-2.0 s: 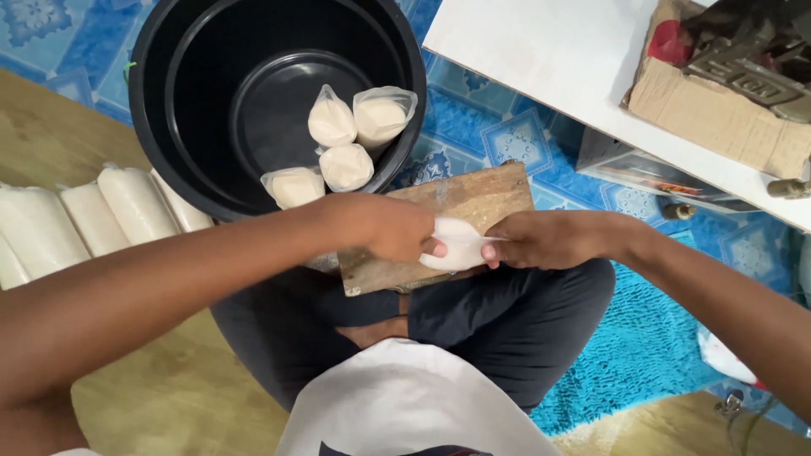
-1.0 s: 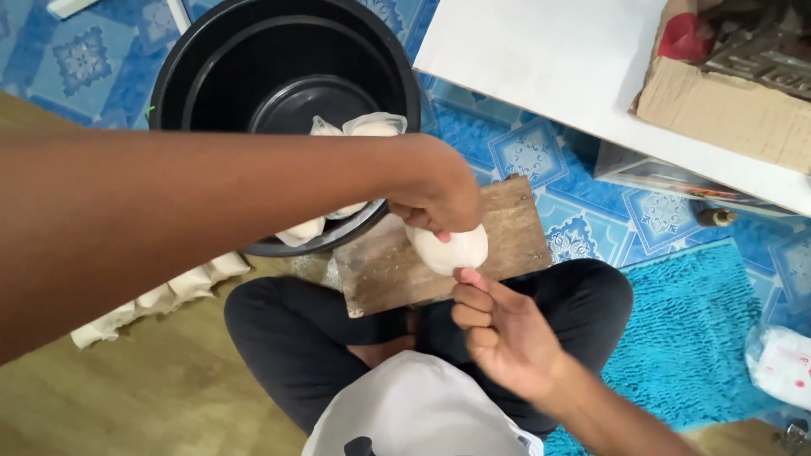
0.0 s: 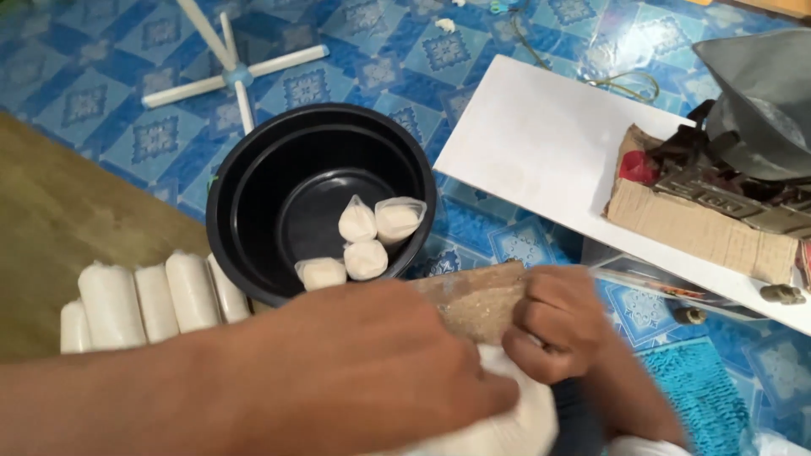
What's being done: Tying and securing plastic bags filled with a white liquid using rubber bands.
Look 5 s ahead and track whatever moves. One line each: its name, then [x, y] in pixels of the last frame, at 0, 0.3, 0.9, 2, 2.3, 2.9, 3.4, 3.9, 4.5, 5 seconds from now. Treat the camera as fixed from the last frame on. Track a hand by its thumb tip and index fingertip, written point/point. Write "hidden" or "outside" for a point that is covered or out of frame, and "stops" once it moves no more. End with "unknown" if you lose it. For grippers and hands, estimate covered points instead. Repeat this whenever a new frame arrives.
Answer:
clear plastic bag with white filling: [507, 412] [437, 262] [427, 296] [553, 242] [579, 342] [392, 275] [403, 286] [413, 288] [409, 287] [414, 294]
left hand: [440, 406]/[457, 403] [401, 272]/[404, 272] [428, 280]/[407, 293] [525, 262]/[498, 254] [550, 408]/[473, 394] [380, 299]/[359, 308] [394, 273]/[390, 287] [403, 272]/[400, 291] [390, 272]/[403, 286] [412, 282]/[412, 273]
right hand: [497, 322]/[509, 339] [500, 262]/[493, 260] [466, 285]/[479, 312] [485, 266]/[502, 285] [478, 260]/[487, 275] [439, 295]/[443, 298] [443, 266]/[448, 288] [447, 270]/[444, 290] [431, 285]/[423, 275] [425, 278]/[418, 275]

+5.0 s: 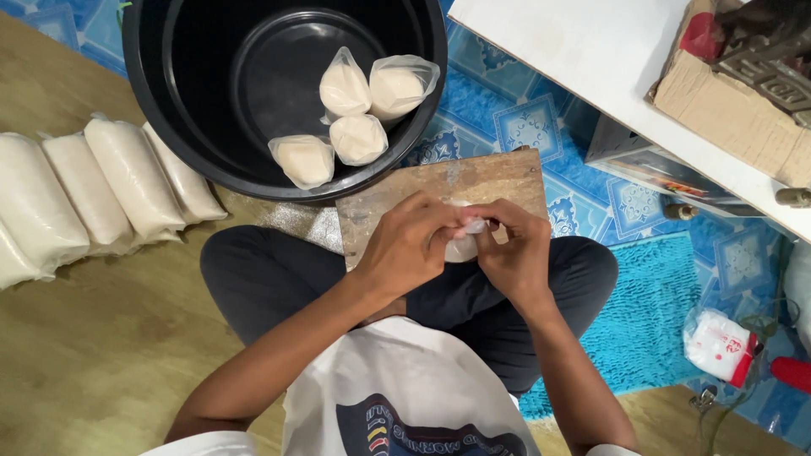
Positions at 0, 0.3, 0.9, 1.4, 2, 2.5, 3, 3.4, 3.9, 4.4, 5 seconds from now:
clear plastic bag with white filling: [460, 237] [464, 227] [458, 229] [441, 231] [438, 232] [452, 222] [458, 228] [459, 221] [464, 216] [469, 223] [474, 221]
left hand: [463, 225]/[464, 214] [463, 220]/[464, 200] [449, 225]/[453, 185] [449, 226]/[457, 213] [445, 216]/[454, 209] [427, 213]/[440, 202] [452, 214]/[451, 225] [433, 194]/[440, 208] [451, 197]/[447, 208] [478, 214]/[471, 201] [482, 206]/[480, 200]
right hand: [468, 214]/[463, 211] [469, 220]/[463, 214] [468, 220]/[467, 226] [453, 229]/[460, 235] [453, 223]/[457, 225] [471, 234]/[475, 234] [481, 229]/[477, 233] [491, 223]/[472, 235] [494, 223]/[487, 226] [480, 215]/[480, 222] [481, 208]/[485, 198]

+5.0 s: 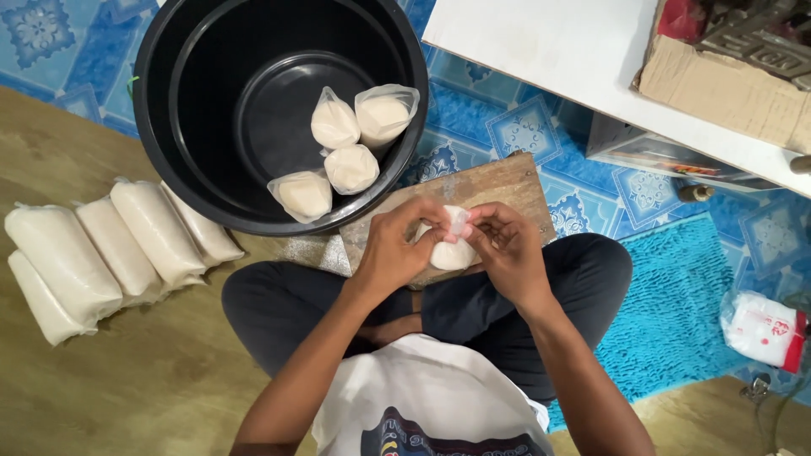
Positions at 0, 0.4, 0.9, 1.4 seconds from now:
left hand: [453, 227]/[449, 222] [449, 228]/[451, 233] [433, 230]/[443, 200] [432, 241]/[437, 225]
right hand: [459, 227]/[463, 217] [463, 227]/[458, 224] [453, 235]/[449, 235] [451, 250]/[458, 248]

